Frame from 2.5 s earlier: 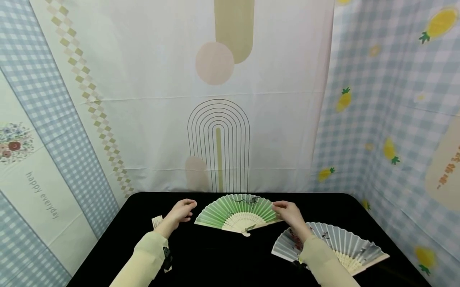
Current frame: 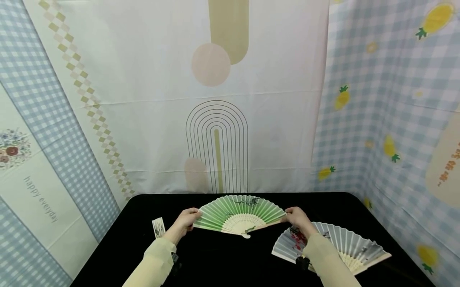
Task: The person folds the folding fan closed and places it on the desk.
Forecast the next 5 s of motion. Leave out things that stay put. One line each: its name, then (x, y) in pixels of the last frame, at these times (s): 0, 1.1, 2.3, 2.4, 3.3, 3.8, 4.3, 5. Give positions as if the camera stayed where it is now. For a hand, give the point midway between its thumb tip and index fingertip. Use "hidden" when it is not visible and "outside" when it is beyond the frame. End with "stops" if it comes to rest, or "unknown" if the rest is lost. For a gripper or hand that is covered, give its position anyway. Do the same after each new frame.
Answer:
green folding fan: (241, 214) (241, 197) (242, 169) (243, 168) (249, 164) (248, 164) (251, 163) (247, 170)
left hand: (203, 212) (199, 198) (186, 172) (186, 171) (188, 169) (183, 170) (187, 175) (186, 177)
right hand: (285, 215) (286, 208) (290, 185) (291, 185) (260, 194) (260, 195) (263, 196) (259, 200)

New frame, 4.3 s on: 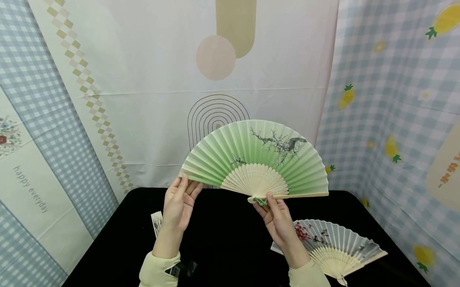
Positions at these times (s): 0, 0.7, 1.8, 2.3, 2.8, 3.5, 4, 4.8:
green folding fan: (255, 160) (251, 167) (246, 174) (246, 176) (243, 178) (242, 180) (239, 183) (236, 187)
right hand: (267, 193) (263, 198) (256, 202) (254, 202) (252, 205) (249, 208) (246, 212) (243, 215)

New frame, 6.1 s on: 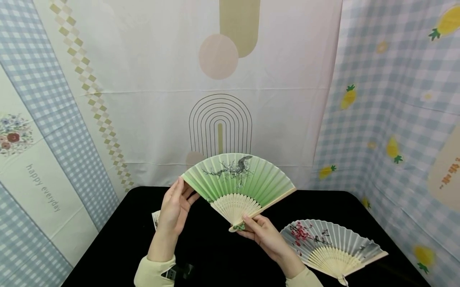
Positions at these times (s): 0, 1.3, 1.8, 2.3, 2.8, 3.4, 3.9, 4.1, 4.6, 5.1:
green folding fan: (236, 191) (237, 195) (237, 197) (236, 199) (236, 201) (235, 203) (234, 206) stops
left hand: (190, 174) (198, 172) (200, 172) (200, 172) (202, 173) stops
right hand: (241, 215) (240, 219) (240, 221) (238, 224) (237, 225) (236, 228) (235, 231) (234, 233) stops

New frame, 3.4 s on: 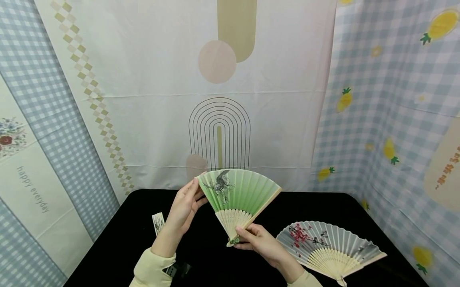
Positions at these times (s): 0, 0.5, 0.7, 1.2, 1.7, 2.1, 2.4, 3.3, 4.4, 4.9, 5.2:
green folding fan: (234, 204) (233, 207) (232, 208) (232, 208) (232, 209) (232, 211) (233, 210) (232, 210) (232, 211) stops
left hand: (204, 174) (205, 175) (205, 175) (205, 175) (205, 176) (205, 176) (206, 177) (208, 177) (208, 178) (211, 180) (211, 181)
right hand: (235, 229) (234, 232) (233, 234) (234, 235) (233, 236) (233, 237) (233, 236) (233, 234) (232, 234) (229, 236) (228, 237)

